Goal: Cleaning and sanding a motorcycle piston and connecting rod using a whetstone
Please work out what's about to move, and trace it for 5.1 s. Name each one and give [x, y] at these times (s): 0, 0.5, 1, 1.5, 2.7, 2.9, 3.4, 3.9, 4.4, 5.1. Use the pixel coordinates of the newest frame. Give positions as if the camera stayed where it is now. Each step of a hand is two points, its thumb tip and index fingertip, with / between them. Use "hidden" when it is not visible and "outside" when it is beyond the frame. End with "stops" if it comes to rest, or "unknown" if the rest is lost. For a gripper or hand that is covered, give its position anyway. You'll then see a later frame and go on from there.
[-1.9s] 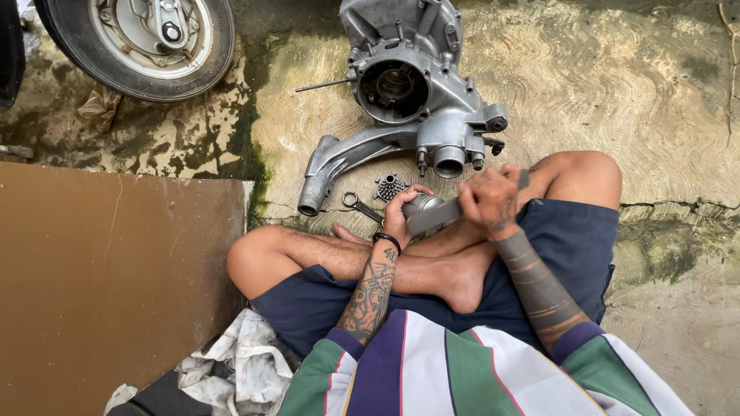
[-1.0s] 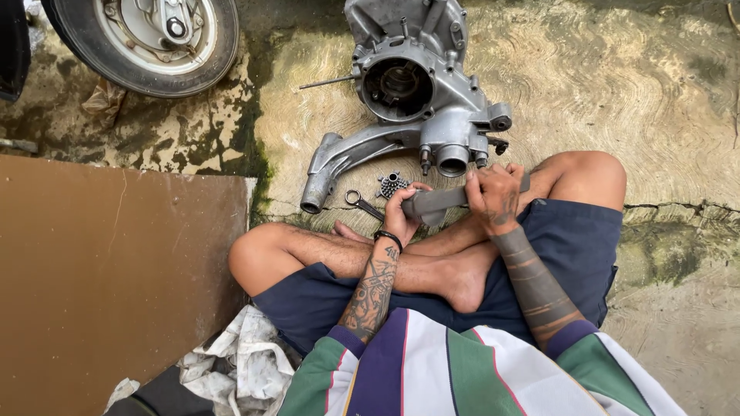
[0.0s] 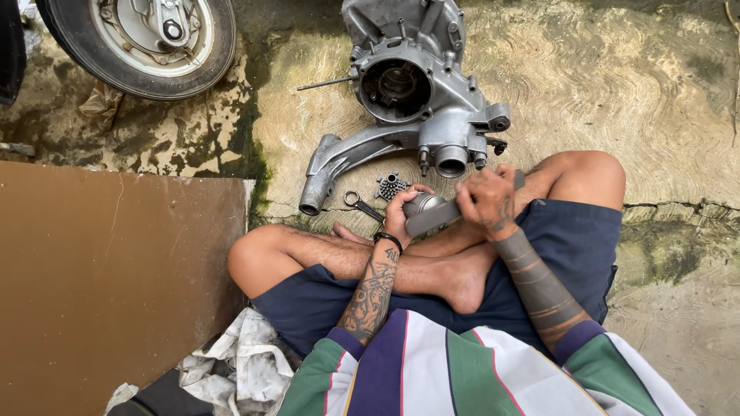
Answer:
flat dark wire brush: [465, 205] [471, 196] [469, 198] [463, 210] [471, 197] [463, 207] [467, 202] [473, 193] [466, 205] [473, 192]
right hand: [456, 182]/[467, 200] [469, 174]/[475, 193] [467, 175]/[472, 194] [451, 189]/[464, 204] [468, 174]/[477, 193] [453, 185]/[467, 203] [461, 177]/[471, 197] [473, 170]/[479, 190] [461, 183]/[468, 201] [473, 170]/[479, 189]

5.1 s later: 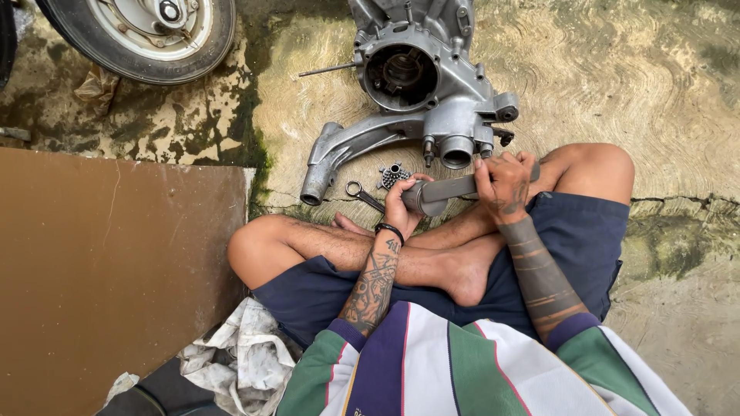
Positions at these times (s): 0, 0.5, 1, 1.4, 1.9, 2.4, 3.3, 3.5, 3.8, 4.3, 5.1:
silver piston: [425, 200] [426, 197] [427, 197] [427, 196] [423, 198] [424, 199] [428, 202] [417, 210] [427, 240] [434, 264] [407, 262]
flat dark wire brush: [479, 184] [471, 195] [471, 195] [468, 198] [469, 194] [475, 186] [477, 187] [514, 169] [526, 168] [549, 172] [513, 210]
left hand: [412, 182]/[429, 178] [414, 182]/[430, 179] [415, 183]/[431, 178] [416, 183]/[432, 179] [410, 182]/[427, 177] [409, 182]/[426, 177] [416, 185]/[432, 180] [398, 195]/[417, 187] [396, 222]/[432, 204] [403, 245]/[445, 226] [375, 276]/[386, 235]
right hand: [479, 161]/[484, 181] [465, 170]/[473, 191] [463, 169]/[474, 190] [461, 173]/[470, 193] [463, 171]/[474, 189] [474, 162]/[480, 184] [475, 163]/[484, 186] [529, 146]/[524, 172] [545, 146]/[532, 168] [568, 147]/[544, 167] [524, 177]/[517, 177]

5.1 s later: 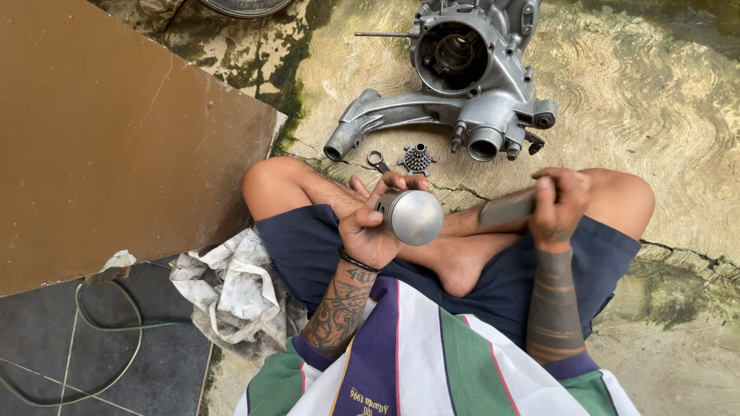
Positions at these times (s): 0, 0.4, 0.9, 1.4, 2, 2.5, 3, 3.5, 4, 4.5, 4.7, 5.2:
silver piston: [410, 216] [424, 204] [431, 209] [443, 213] [422, 187] [413, 161] [405, 163] [408, 168] [406, 167] [410, 165] [415, 162] [408, 168]
flat dark wire brush: [523, 207] [464, 240] [465, 235] [477, 234] [501, 216] [444, 205] [436, 189] [436, 190] [435, 189] [438, 187] [449, 175] [445, 180]
left hand: [377, 221]/[398, 186] [399, 211]/[423, 178] [419, 217]/[436, 183] [431, 218]/[452, 184] [407, 187]/[423, 148] [404, 160]/[409, 136] [390, 163]/[400, 136] [401, 167]/[404, 139] [402, 165]/[407, 138] [402, 173]/[407, 131] [407, 170]/[407, 130] [398, 163]/[406, 136]
right hand: [542, 176]/[535, 176] [439, 237]/[445, 204] [444, 247]/[452, 202] [457, 245]/[463, 193] [512, 205]/[499, 175] [439, 233]/[451, 194] [435, 215]/[442, 181] [436, 214]/[438, 182] [433, 211]/[434, 178] [439, 209]/[439, 175] [448, 198]/[451, 163] [444, 202]/[446, 168]

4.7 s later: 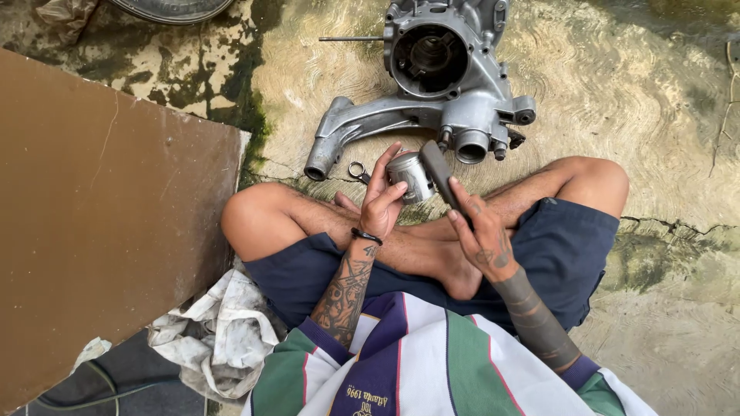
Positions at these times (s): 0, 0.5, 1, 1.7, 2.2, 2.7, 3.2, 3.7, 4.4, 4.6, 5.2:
silver piston: [410, 178] [404, 184] [405, 180] [408, 189] [410, 191] [409, 189] [412, 189] [414, 188] [414, 190] [417, 192] [398, 176]
flat dark wire brush: [450, 190] [448, 195] [446, 196] [439, 228] [439, 226] [446, 220] [447, 213] [460, 202] [441, 225] [450, 215] [521, 148]
left hand: [405, 188]/[397, 145] [393, 181]/[395, 151] [392, 181]/[394, 144] [384, 173]/[412, 158] [385, 171]/[417, 160] [385, 172]/[413, 158] [396, 181]/[412, 156] [398, 184]/[408, 154] [402, 182]/[415, 154] [405, 180]/[419, 154] [391, 174]/[393, 144]
right hand: [451, 212]/[451, 177] [448, 218]/[447, 183] [450, 219]/[447, 186] [441, 246]/[433, 221] [444, 245]/[432, 219] [449, 241]/[439, 212] [453, 234]/[444, 206] [463, 224]/[458, 192] [445, 243]/[438, 216] [449, 236]/[447, 204] [517, 181]/[530, 149]

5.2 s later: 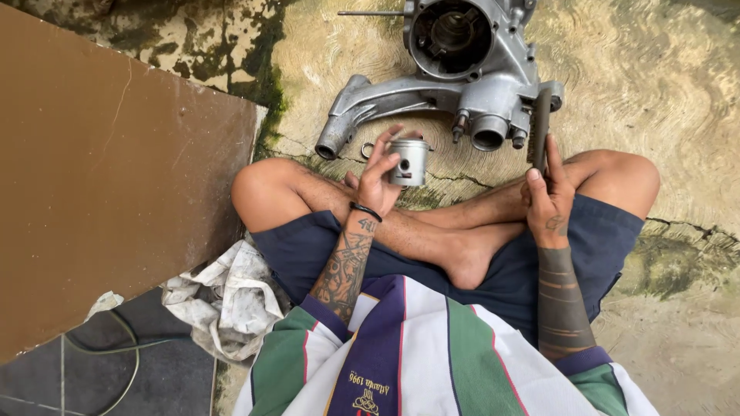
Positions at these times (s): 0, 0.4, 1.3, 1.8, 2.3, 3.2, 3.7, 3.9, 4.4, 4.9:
silver piston: [407, 162] [443, 186] [444, 193] [450, 175] stops
flat dark wire brush: [538, 139] [542, 144] [539, 145] [541, 144] [544, 143] [545, 153] [513, 201] [486, 202] [499, 176] [492, 183]
steel connecting rod: [369, 153] [369, 153] [369, 153] [369, 153] [381, 173] [424, 163] [462, 178] [467, 168] [459, 169] [451, 168]
left hand: [398, 159]/[402, 128] [450, 196]/[447, 170] [440, 210]/[455, 179] [440, 201]/[452, 175] [367, 165]/[379, 152] [404, 191]/[404, 171] [450, 203]/[447, 189] [450, 200]/[450, 188] [444, 198]/[447, 186] [435, 193]/[438, 182]
right hand: [531, 173]/[547, 140] [540, 175]/[554, 143] [537, 175]/[550, 143] [537, 175]/[550, 145] [541, 174]/[555, 143] [547, 179]/[564, 147] [508, 220]/[516, 185] [486, 223]/[486, 191] [505, 200]/[495, 167] [495, 208]/[486, 176]

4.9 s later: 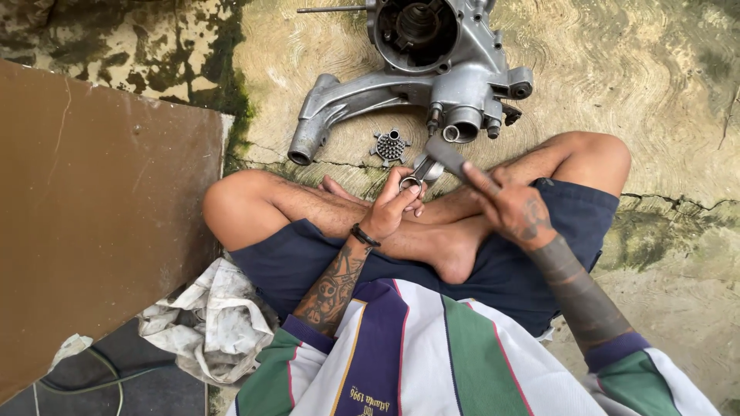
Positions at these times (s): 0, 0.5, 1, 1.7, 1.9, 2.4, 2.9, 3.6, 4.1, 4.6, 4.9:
flat dark wire brush: [469, 174] [464, 183] [464, 181] [453, 200] [465, 185] [465, 176] [436, 162] [445, 149] [429, 183] [436, 161] [430, 182]
steel connecting rod: [428, 162] [426, 164] [426, 163] [426, 154] [426, 157] [424, 161] [429, 164] [425, 154] [421, 145] [420, 156] [417, 145]
left hand: [414, 189]/[416, 177] [413, 191]/[416, 178] [415, 189]/[416, 175] [409, 188]/[409, 174] [415, 187]/[413, 173] [415, 187]/[413, 172] [418, 191]/[417, 178] [419, 182]/[417, 172] [408, 181]/[406, 171] [412, 185]/[411, 173] [407, 184]/[402, 173]
right hand: [475, 198]/[464, 167] [474, 208]/[461, 177] [472, 205]/[461, 174] [461, 221]/[450, 194] [470, 208]/[461, 177] [471, 202]/[465, 172] [442, 187]/[435, 154] [448, 177]/[446, 144] [430, 208]/[427, 174] [442, 187]/[441, 154] [433, 205]/[427, 175]

